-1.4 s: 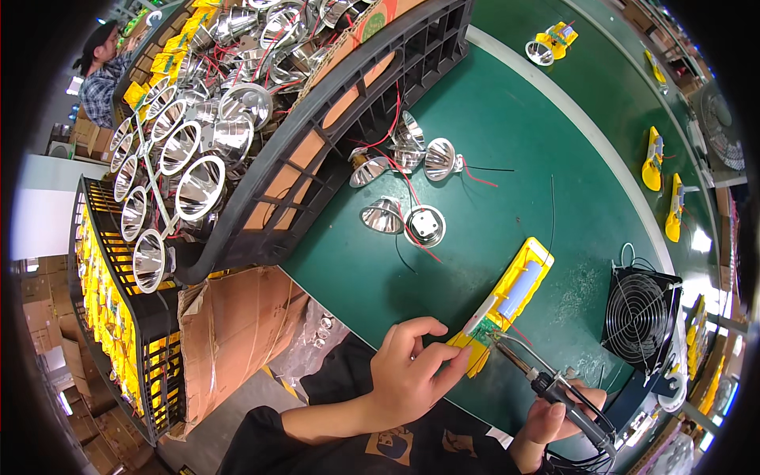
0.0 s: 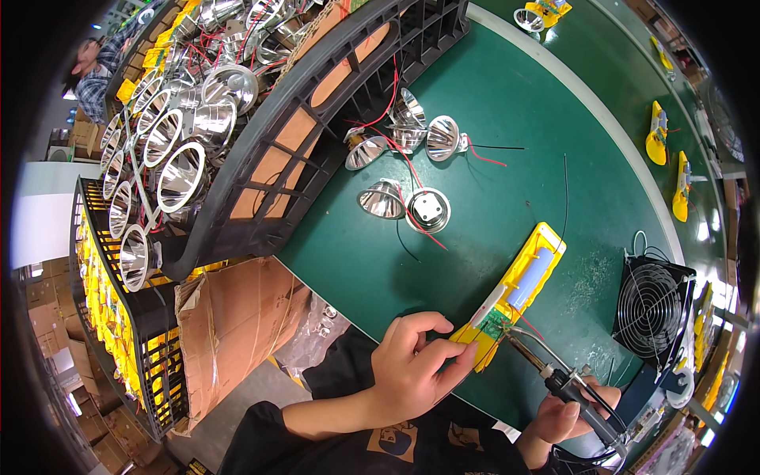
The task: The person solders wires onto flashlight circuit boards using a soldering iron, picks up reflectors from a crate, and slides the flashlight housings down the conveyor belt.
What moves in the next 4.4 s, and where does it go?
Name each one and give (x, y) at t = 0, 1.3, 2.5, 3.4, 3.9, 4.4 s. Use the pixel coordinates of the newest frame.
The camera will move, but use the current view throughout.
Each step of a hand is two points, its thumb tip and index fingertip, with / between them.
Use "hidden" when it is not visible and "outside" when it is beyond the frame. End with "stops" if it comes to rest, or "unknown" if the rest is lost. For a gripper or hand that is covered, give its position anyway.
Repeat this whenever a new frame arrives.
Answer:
soldering iron: (565, 389) (576, 405) (579, 402) (574, 385) (574, 377) (574, 377)
left hand: (467, 346)/(457, 347) (456, 339)/(454, 324) (454, 333)/(463, 325) (473, 352)/(468, 351) stops
right hand: (570, 406)/(585, 395) (585, 420)/(588, 413) (591, 414)/(596, 405) (574, 402)/(599, 387) (581, 390)/(603, 377) (580, 389)/(602, 377)

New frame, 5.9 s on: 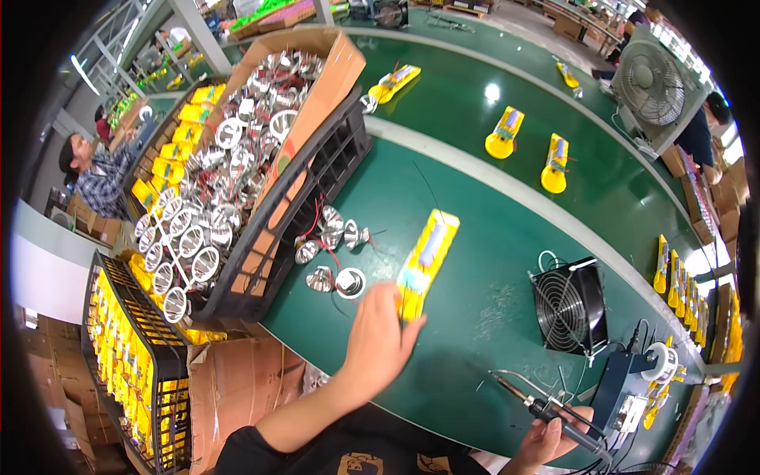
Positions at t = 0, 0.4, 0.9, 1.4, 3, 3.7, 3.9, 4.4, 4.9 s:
soldering iron: (546, 412) (539, 413) (533, 411) (535, 427) (507, 393) (503, 390) (504, 390) (532, 407) (542, 408)
yellow flashlight housing: (426, 264) (460, 107) (430, 101) stops
yellow flashlight housing: (505, 132) (505, 132) (504, 136) (449, 340) (452, 325) stops
left hand: (422, 315)/(402, 288) (451, 136)/(435, 116) (480, 148)/(473, 150) (407, 347)/(399, 340) (429, 376)/(422, 375) (428, 376)/(421, 378) (429, 376)/(420, 378) (428, 376)/(421, 375) (428, 390)/(426, 378)
right hand: (561, 420)/(567, 414) (547, 418)/(545, 409) (552, 424)/(553, 417) (552, 445)/(551, 434) (511, 402)/(528, 395) (513, 395)/(527, 391) (514, 395)/(528, 391) (543, 413)/(559, 407) (552, 415)/(561, 412)

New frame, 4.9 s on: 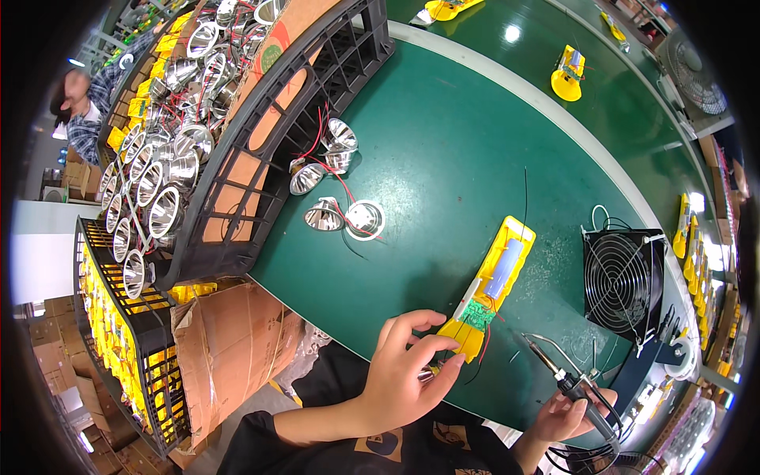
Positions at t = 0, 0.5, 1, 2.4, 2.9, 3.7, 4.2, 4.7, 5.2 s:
soldering iron: (572, 388) (570, 386) (546, 373) (564, 383) (576, 393) (574, 403) (571, 404) (564, 412) (569, 402)
yellow flashlight housing: (489, 287) (490, 287) (497, 289) (495, 287) (501, 244) (543, 51) stops
yellow flashlight housing: (568, 72) (568, 72) (568, 72) (568, 72) (568, 72) (568, 72) (541, 153) (481, 310) (481, 310)
left hand: (454, 360)/(454, 346) (463, 350)/(461, 343) (460, 343)/(456, 341) (461, 341)/(455, 339) (486, 311)/(473, 270) (501, 47)/(480, 33) (495, 160)/(485, 167) (356, 229)/(346, 228) (354, 191)/(346, 190)
right hand: (584, 400)/(589, 394) (583, 398)/(586, 393) (562, 383)/(566, 374) (577, 397)/(581, 392) (591, 408)/(589, 395) (580, 409)/(582, 402) (580, 423)/(579, 411) (570, 429)/(571, 420) (578, 418)/(579, 406)

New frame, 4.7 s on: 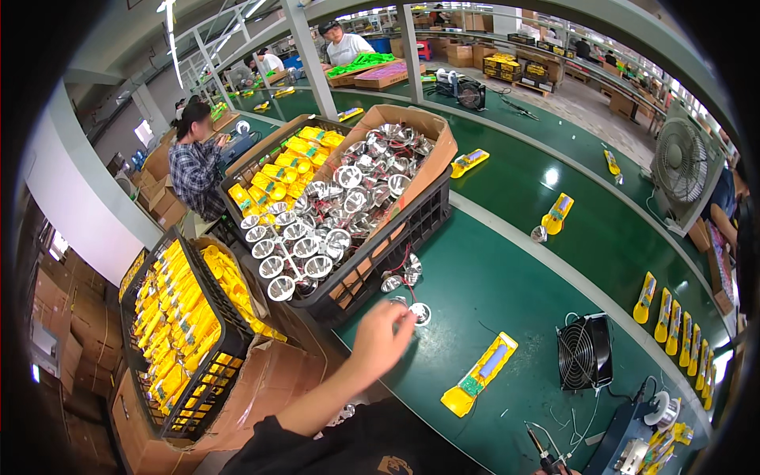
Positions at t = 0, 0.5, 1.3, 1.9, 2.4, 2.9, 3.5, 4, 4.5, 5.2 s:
soldering iron: (547, 461) (552, 454) (552, 458) (555, 446) (543, 451) (546, 462) outside (506, 448) stops
silver reflector with wires: (419, 315) (419, 315) (446, 341) hidden hidden hidden hidden hidden hidden hidden
left hand: (413, 316)/(407, 316) (411, 301)/(406, 300) (454, 326)/(450, 316) (437, 359)/(443, 354) (449, 408)/(451, 401) (455, 410)/(455, 404) stops
right hand: (553, 472)/(556, 470) (561, 465)/(563, 460) (557, 466)/(563, 462) (567, 453)/(573, 448) (553, 452)/(556, 456) (554, 462)/(560, 466) outside (484, 461)/(513, 455) (499, 454)/(521, 460) (492, 459)/(522, 456)

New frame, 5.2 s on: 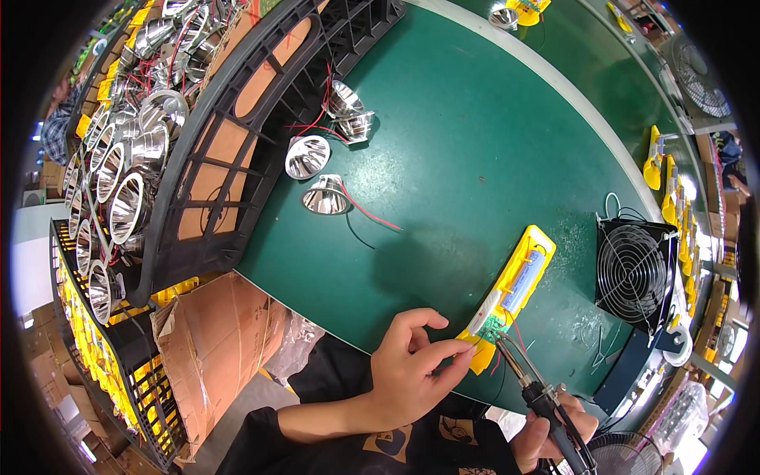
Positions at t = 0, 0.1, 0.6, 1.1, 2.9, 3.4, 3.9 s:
soldering iron: (541, 401) (544, 406) (563, 436) (569, 422) (545, 405) (562, 424) (582, 424)
yellow flashlight housing: (508, 298) (508, 298) (506, 299) (503, 296) (508, 297) (504, 297) (516, 256)
left hand: (461, 352)/(465, 344) (461, 352)/(465, 344) (458, 359)/(457, 349) (452, 360)/(458, 348) (463, 354)/(465, 358) (463, 353)/(462, 356) (484, 324)/(476, 276)
right hand: (521, 423)/(554, 410) (531, 428)/(562, 417) (561, 440)/(582, 433) (573, 433)/(577, 438) (530, 426)/(562, 414) (559, 448)/(577, 436) (587, 443)/(587, 431)

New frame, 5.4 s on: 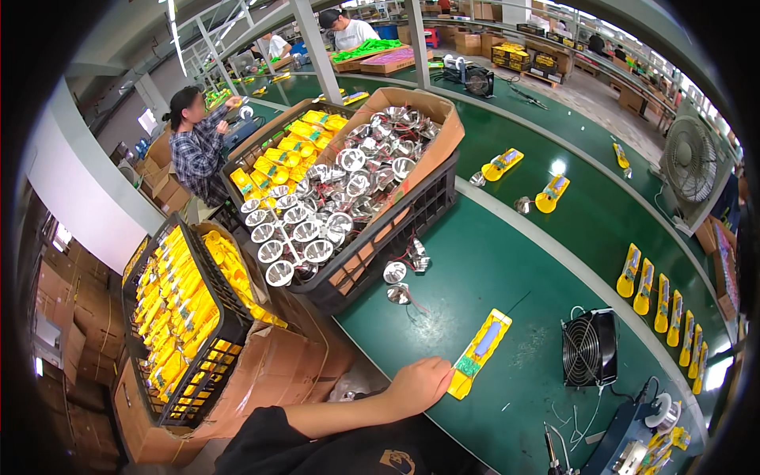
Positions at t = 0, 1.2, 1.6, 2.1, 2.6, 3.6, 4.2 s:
soldering iron: (555, 463) (540, 458) (521, 436) (505, 419) (503, 416) (508, 423) (540, 443)
silver reflector with wires: (399, 293) hidden hidden (431, 388) (433, 387) (433, 387) hidden
left hand: (453, 371)/(443, 373) (437, 385)/(438, 382) (449, 390)/(442, 391) (452, 392)/(443, 394) (453, 391)/(446, 394) (454, 393)/(445, 395) (444, 400)/(449, 390)
right hand: (539, 466)/(550, 461) (549, 462)/(550, 468) (527, 439)/(539, 447) (512, 422)/(524, 426) (513, 420)/(524, 423) (513, 427)/(528, 434) (547, 449)/(556, 450)

